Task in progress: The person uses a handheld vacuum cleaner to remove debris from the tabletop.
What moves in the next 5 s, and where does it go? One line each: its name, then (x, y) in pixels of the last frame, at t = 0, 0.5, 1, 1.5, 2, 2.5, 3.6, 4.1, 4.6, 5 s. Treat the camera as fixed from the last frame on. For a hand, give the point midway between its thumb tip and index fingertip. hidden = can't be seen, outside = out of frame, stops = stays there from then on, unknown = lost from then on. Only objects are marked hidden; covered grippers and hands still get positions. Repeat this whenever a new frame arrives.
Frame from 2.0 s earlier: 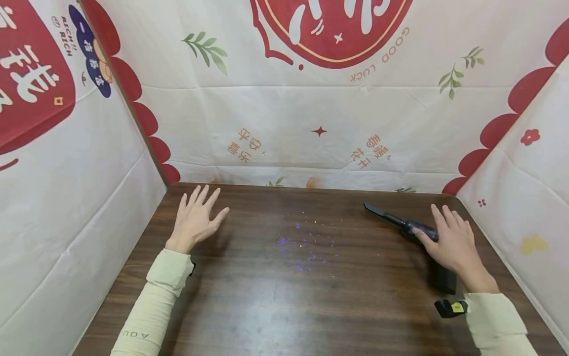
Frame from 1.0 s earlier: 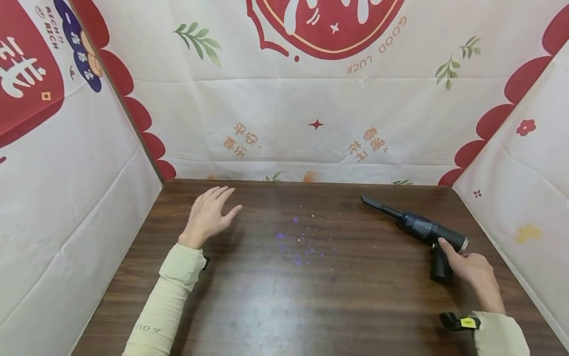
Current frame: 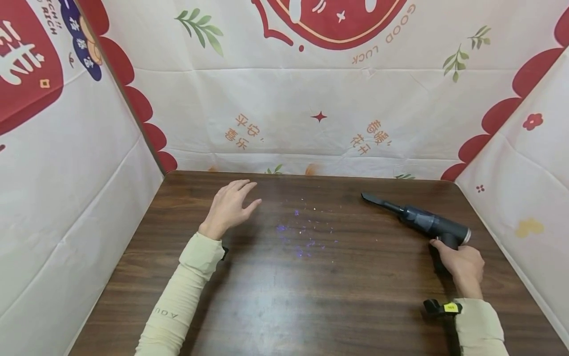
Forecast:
black handheld vacuum cleaner: (433, 224) (427, 220) (402, 209) (373, 206) (358, 203) (359, 207) stops
left hand: (268, 192) (281, 193) (305, 198) (314, 203) (313, 214) stops
right hand: (455, 245) (441, 242) (420, 230) (396, 224) (384, 221) (378, 222) (380, 231) stops

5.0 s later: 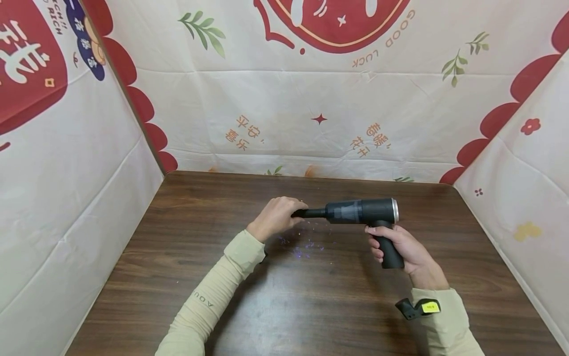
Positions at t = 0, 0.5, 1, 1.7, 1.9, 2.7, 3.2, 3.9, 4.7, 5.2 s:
black handheld vacuum cleaner: (358, 212) (356, 208) (355, 206) (347, 193) (344, 192) (342, 191) (343, 193) (337, 193) (326, 193) (320, 194)
left hand: (315, 215) (309, 210) (304, 209) (296, 196) (295, 195) (297, 195) (297, 197) (290, 198) (282, 198) (282, 200)
right hand: (378, 232) (374, 227) (372, 224) (364, 210) (361, 207) (358, 207) unknown

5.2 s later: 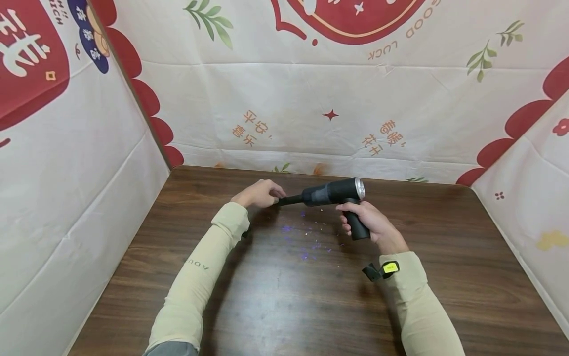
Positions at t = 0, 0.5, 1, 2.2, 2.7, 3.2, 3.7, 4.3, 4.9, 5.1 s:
black handheld vacuum cleaner: (329, 194) (325, 193) (322, 194) (328, 199) (329, 200) (337, 202) (342, 203) (345, 206) stops
left hand: (290, 199) (285, 198) (280, 200) (283, 208) (285, 208) (292, 208) (297, 209) (299, 214) stops
right hand: (347, 209) (343, 209) (340, 210) (348, 217) (349, 218) (358, 219) (362, 221) (366, 225) (368, 229) (368, 230)

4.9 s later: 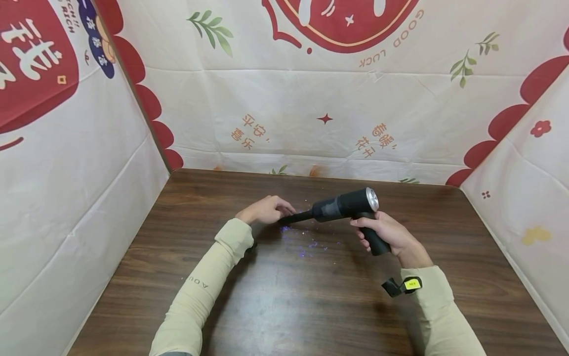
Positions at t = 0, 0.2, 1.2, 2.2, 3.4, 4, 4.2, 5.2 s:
black handheld vacuum cleaner: (340, 207) (340, 208) (342, 212) (342, 215) (345, 210) (343, 210) (344, 211) (352, 215)
right hand: (361, 225) (361, 227) (363, 231) (363, 236) (364, 229) (363, 229) (363, 230) (373, 235)

